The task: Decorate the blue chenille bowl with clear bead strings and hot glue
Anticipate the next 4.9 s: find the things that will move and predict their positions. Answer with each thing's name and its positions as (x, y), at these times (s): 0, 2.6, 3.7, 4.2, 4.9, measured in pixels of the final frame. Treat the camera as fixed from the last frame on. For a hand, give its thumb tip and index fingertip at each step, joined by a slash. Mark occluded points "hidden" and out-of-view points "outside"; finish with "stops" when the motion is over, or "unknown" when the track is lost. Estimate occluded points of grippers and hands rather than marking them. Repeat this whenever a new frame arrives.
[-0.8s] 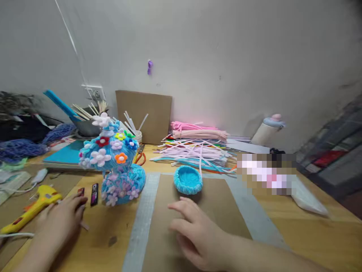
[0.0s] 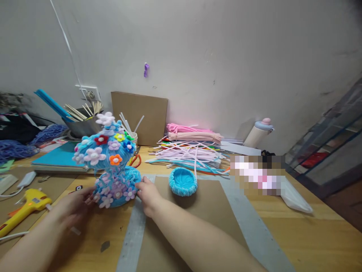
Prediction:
blue chenille bowl: (183, 182) (183, 181) (196, 221) (189, 194) (190, 195)
blue chenille ornament with flowers: (111, 162) (99, 140) stops
left hand: (98, 185)/(99, 184) (125, 173)/(119, 167) (183, 213)/(196, 222) (177, 193)/(188, 187) (177, 194)/(189, 190)
right hand: (135, 178)/(135, 176) (192, 199)/(187, 184) (200, 197)/(192, 202) (200, 185)/(189, 186) (201, 184)/(190, 187)

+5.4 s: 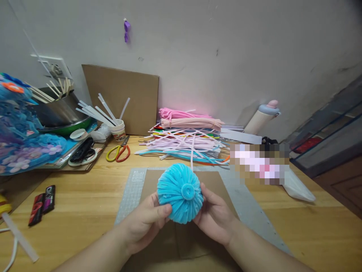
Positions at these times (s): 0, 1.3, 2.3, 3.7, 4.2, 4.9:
blue chenille bowl: (180, 193) (191, 213) (219, 168) (277, 227) (288, 231) (255, 207)
small cardboard square: (190, 243) hidden (184, 217) (172, 217) stops
gray cutting mat: (187, 223) (187, 223) (187, 223) (187, 223) (187, 223) (184, 216)
left hand: (170, 201)/(182, 190) (188, 243)/(201, 213) (179, 246)/(184, 204) unknown
right hand: (199, 181)/(186, 181) (195, 196)/(177, 201) (231, 155)/(219, 153) (281, 211)/(274, 207) (289, 215)/(279, 209) (256, 206)/(246, 181)

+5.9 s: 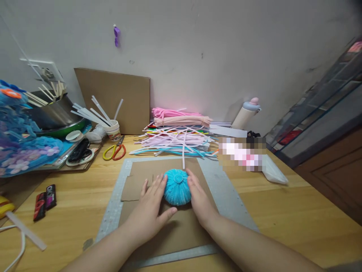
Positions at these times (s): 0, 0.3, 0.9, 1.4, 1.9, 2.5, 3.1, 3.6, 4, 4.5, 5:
blue chenille bowl: (177, 187) (172, 192) (172, 193) (172, 193) (171, 190) (172, 189) (172, 193) (171, 195) stops
left hand: (173, 206)/(169, 177) (166, 196)/(157, 171) (170, 214)/(164, 173) (169, 220)/(162, 167) (172, 218)/(163, 170) (168, 206)/(157, 170) (165, 196)/(158, 170) (172, 227)/(166, 174) (173, 224)/(167, 177) (172, 228)/(171, 176) (174, 228)/(172, 177)
right hand: (190, 175)/(186, 168) (199, 174)/(192, 166) (177, 217)/(175, 170) (183, 220)/(181, 169) (180, 213)/(181, 168) (185, 208)/(183, 170) (183, 219)/(181, 171) (178, 224)/(176, 173) (176, 225)/(175, 173) (176, 226)/(170, 175) (175, 225)/(169, 178)

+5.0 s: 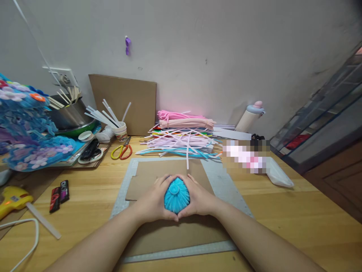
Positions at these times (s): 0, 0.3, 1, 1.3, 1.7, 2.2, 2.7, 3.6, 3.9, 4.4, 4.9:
blue chenille bowl: (177, 195) (177, 193) (169, 191) (174, 192) (176, 193) (186, 183) (181, 192) (176, 203) (176, 206) (178, 190) (184, 188)
small cardboard square: (138, 188) (138, 188) (143, 186) (135, 181) stops
left hand: (178, 224)/(177, 176) (179, 221)/(177, 176) (151, 195)/(155, 178) (150, 184)/(152, 173) (160, 186)/(166, 184) (160, 185)/(163, 169) (157, 181)/(160, 167) (163, 179)/(169, 175) (166, 183)/(169, 178) (163, 181)/(164, 173) (151, 149)/(154, 150)
right hand: (179, 221)/(173, 177) (180, 220)/(174, 174) (171, 217)/(162, 196) (176, 217)/(167, 190) (175, 206)/(174, 175) (198, 169)/(177, 171) (191, 173)/(170, 182) (185, 179)/(169, 185) (184, 180)/(169, 186) (193, 173)/(180, 173) (194, 171)/(177, 175)

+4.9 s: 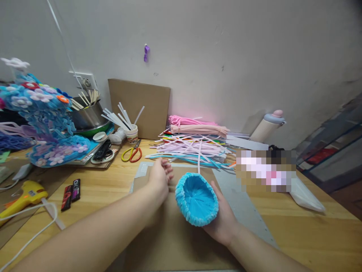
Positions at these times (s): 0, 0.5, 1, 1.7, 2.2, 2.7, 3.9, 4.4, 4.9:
blue chenille bowl: (197, 199) (197, 195) (196, 202) (194, 213) (192, 209) (191, 206) (188, 202) stops
blue chenille ornament with flowers: (49, 121) (49, 121) (49, 121) (49, 121) (49, 121) (49, 121) hidden hidden (85, 138)
left hand: (162, 153)/(165, 155) (178, 153)/(180, 151) (194, 230)/(180, 179) (202, 253)/(189, 185) (198, 229)/(187, 186) (201, 237)/(179, 182) unknown
right hand: (208, 181)/(189, 184) (208, 180)/(192, 187) (209, 180)/(187, 186) (201, 187)/(180, 192) (197, 198)/(183, 197) (196, 199)/(184, 196) (198, 191)/(185, 193) stops

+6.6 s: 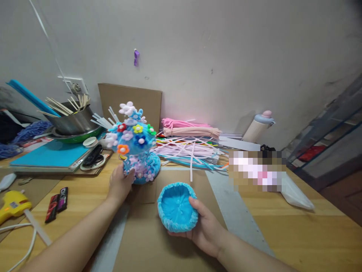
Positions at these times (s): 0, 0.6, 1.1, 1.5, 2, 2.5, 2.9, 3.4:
blue chenille bowl: (178, 207) (178, 206) (178, 205) (178, 206) (179, 206) (178, 206) (178, 206) (182, 199)
blue chenille ornament with flowers: (135, 147) (147, 144) (146, 143) (146, 143) (149, 141) (128, 140) (124, 138) (129, 137)
scissors with yellow and red handles: (124, 158) (124, 158) (122, 159) (120, 160) (103, 181) stops
left hand: (135, 168)/(129, 163) (149, 177)/(141, 163) unknown
right hand: (189, 196)/(176, 196) (189, 195)/(177, 196) (190, 194)/(177, 196) (189, 195)/(176, 196) (189, 194)/(177, 195) (188, 194)/(176, 195) (189, 194)/(175, 195) (193, 190)/(181, 190)

